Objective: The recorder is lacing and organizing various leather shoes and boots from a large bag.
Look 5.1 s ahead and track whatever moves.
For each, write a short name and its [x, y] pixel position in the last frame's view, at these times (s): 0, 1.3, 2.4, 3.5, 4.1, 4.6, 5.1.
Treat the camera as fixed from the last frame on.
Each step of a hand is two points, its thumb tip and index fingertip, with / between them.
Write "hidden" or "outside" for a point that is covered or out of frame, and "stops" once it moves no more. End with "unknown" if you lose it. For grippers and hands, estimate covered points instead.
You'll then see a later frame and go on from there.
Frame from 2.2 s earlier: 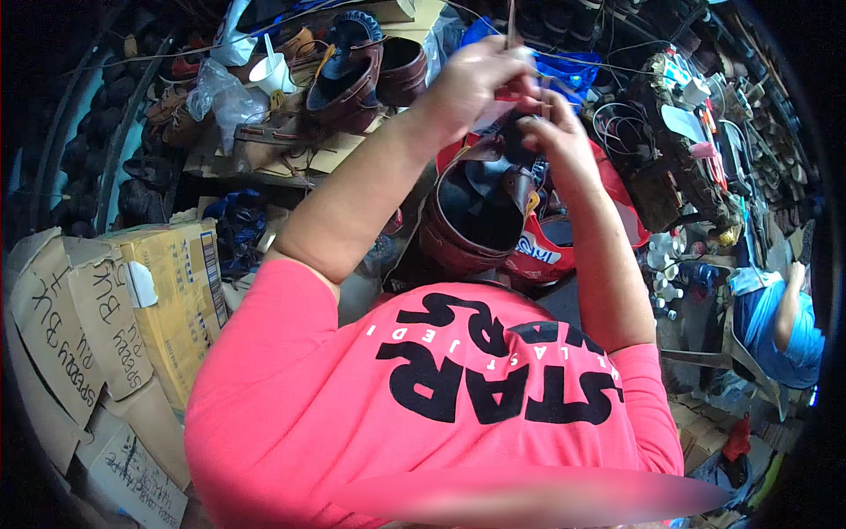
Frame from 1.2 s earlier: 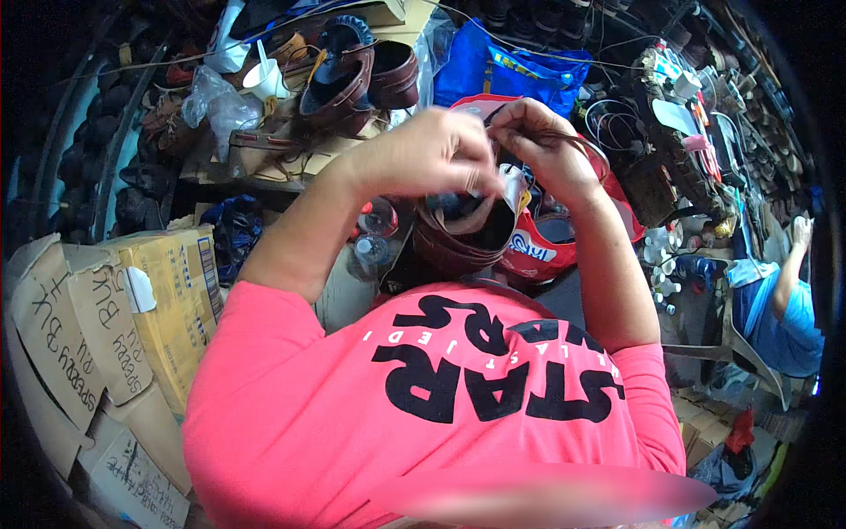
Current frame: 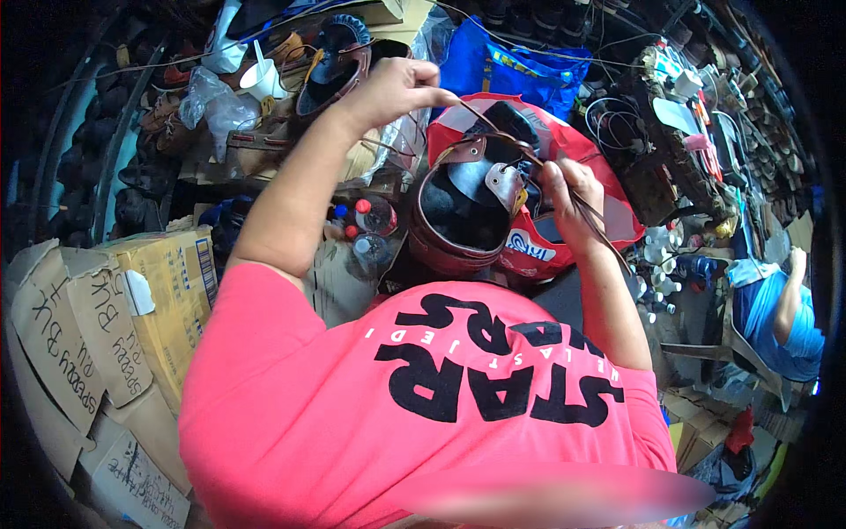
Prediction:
nested pair of brown leather shoe uppers with laces: [469, 198] [511, 203] [507, 203] [469, 194] [485, 206] stops
left hand: [449, 101]/[423, 102] [491, 148]/[487, 131] [486, 165]/[480, 137] [430, 147]/[417, 161] [482, 168]/[471, 154] [491, 138]/[499, 122] [495, 151]/[495, 124]
right hand: [546, 168]/[548, 177] [523, 192]/[534, 169] [526, 180]/[531, 169] [549, 188]/[549, 195] [484, 164]/[474, 146] [511, 125]/[494, 131] [509, 126]/[500, 122]

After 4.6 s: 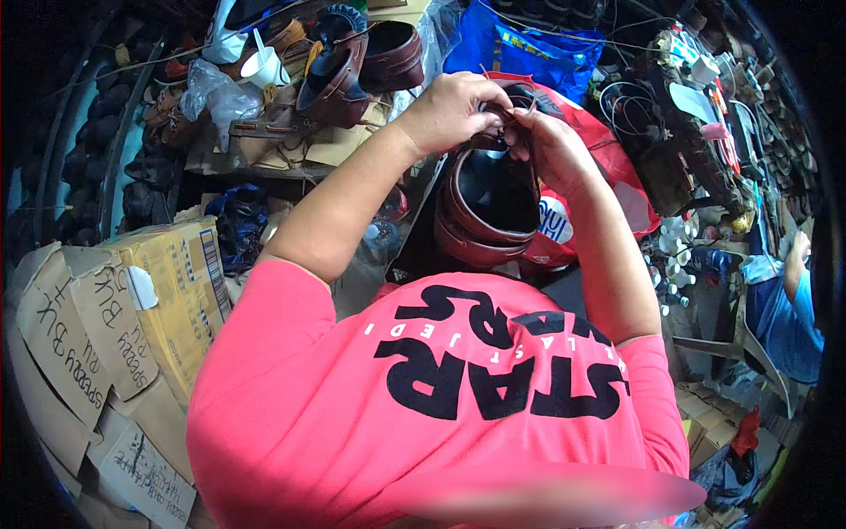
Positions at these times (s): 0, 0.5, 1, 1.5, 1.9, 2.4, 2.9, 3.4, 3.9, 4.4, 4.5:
nested pair of brown leather shoe uppers with laces: [492, 188] [494, 187] [504, 192] [507, 190] [497, 185] [497, 185] [498, 185] [491, 174] [674, 301] [601, 390] [590, 392]
left hand: [498, 121]/[507, 105] [503, 134]/[502, 107] [518, 140]/[530, 119] [520, 144]/[531, 131] [523, 122]/[523, 130] [514, 101]/[516, 108] [494, 127]/[506, 118] [465, 149]/[458, 116] [559, 240]/[583, 157] [581, 252]/[606, 192] [582, 245]/[606, 191]
right hand: [519, 107]/[502, 113] [518, 109]/[508, 105] [525, 115]/[532, 102] [526, 146]/[534, 105] [535, 134]/[541, 116] [520, 136]/[525, 124] [523, 139]/[526, 145] [532, 187]/[521, 173] [697, 326]/[707, 289] [595, 422]/[603, 406] [577, 429]/[586, 416]

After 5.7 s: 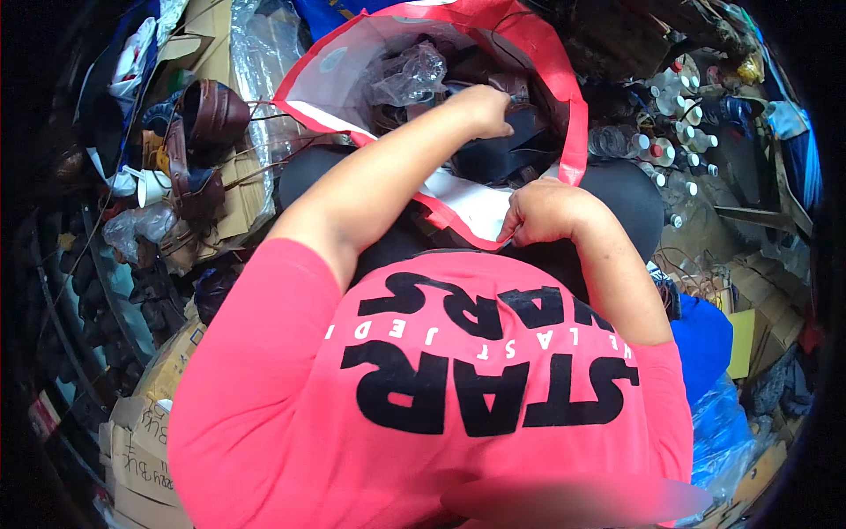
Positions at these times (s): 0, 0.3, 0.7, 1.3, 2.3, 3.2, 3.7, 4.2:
brown leather shoe upper with dark lining: [500, 143] [500, 143] [512, 145] [489, 115] [587, 96] [596, 93] [605, 87] [625, 104]
brown leather shoe upper with dark lining: hidden hidden hidden hidden [506, 126] [506, 126] [521, 123] [368, 91]
left hand: [508, 133]/[501, 109] [476, 163]/[472, 143] [479, 155]/[473, 142] [447, 118]/[452, 109] [416, 86]/[410, 78] [472, 95]/[474, 72] [504, 117]/[506, 99] [285, 83]/[321, 76]
right hand: [519, 242]/[507, 235] [528, 253]/[520, 241] [528, 248]/[523, 240] [607, 80]/[591, 76] [629, 83]/[615, 70] [650, 90]/[631, 75] [660, 89]/[646, 70] [674, 111]/[667, 71]

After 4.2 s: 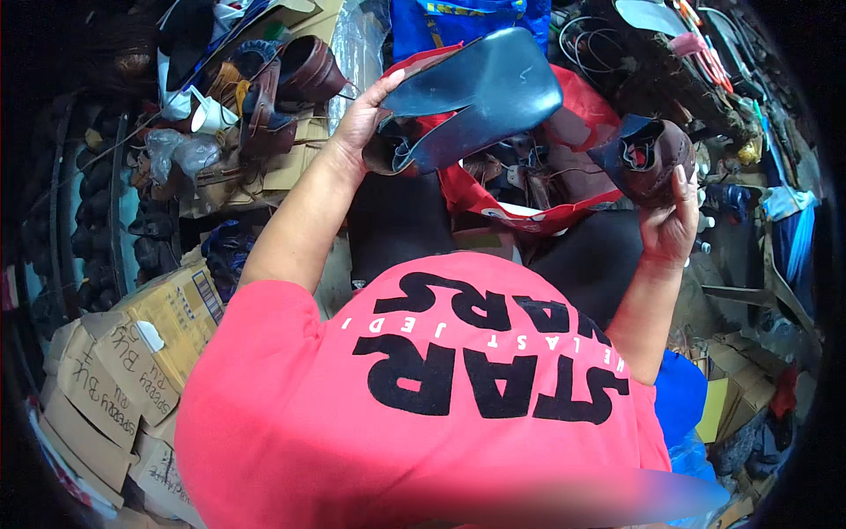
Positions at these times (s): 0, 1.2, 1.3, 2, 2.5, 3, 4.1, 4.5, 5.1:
brown leather shoe upper with dark lining: [648, 159] [461, 132] [471, 132] [427, 143] [305, 174] [399, 143] [393, 157] [417, 133] [423, 150]
brown leather shoe upper with dark lining: [463, 103] [417, 168] [415, 168] [414, 163] [317, 190] [401, 171] [404, 173] [413, 148] [423, 160]
left hand: [395, 72]/[423, 79] [423, 211]/[411, 158] [423, 208]/[416, 161] [436, 242]/[418, 204] [275, 235]/[325, 160] [363, 224]/[412, 136] [414, 247]/[391, 221] [447, 232]/[436, 214] [471, 264]/[449, 246]
right hand: [680, 173]/[680, 145] [447, 201]/[436, 176] [449, 210]/[444, 181] [443, 228]/[429, 211] [452, 154]/[450, 140] [479, 54]/[476, 44] [446, 109]/[439, 122] [432, 95]/[450, 104] [450, 110]/[451, 118]

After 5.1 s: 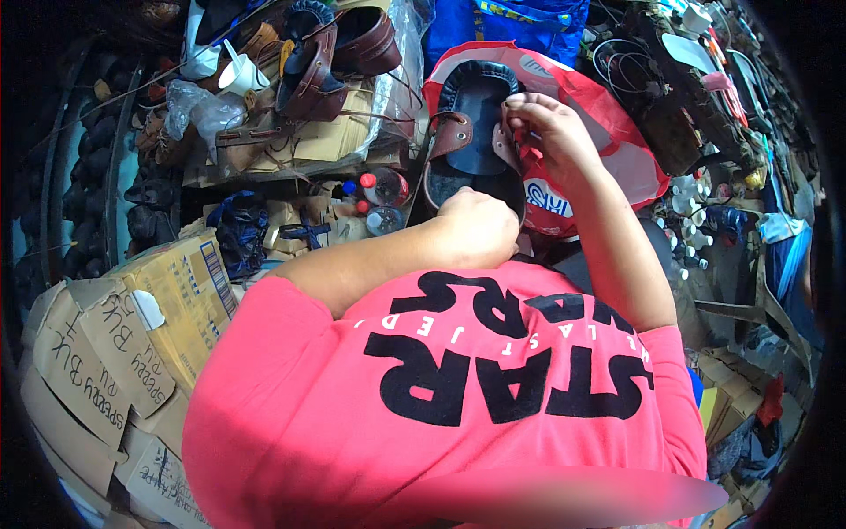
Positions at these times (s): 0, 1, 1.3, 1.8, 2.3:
brown leather shoe upper with dark lining: [473, 139] [467, 133] [455, 132] [459, 141] [484, 127]
brown leather shoe upper with dark lining: [473, 148] [469, 144] [456, 143] [459, 149] [486, 137]
left hand: [511, 254]/[488, 236] [507, 254]/[478, 233] [505, 236]/[477, 216] [495, 240]/[468, 222] [529, 227]/[509, 202]
right hand: [509, 104]/[506, 112] [549, 60]/[540, 26] [609, 49]/[574, 28] [707, 64]/[694, 43] [548, 126]/[535, 154]

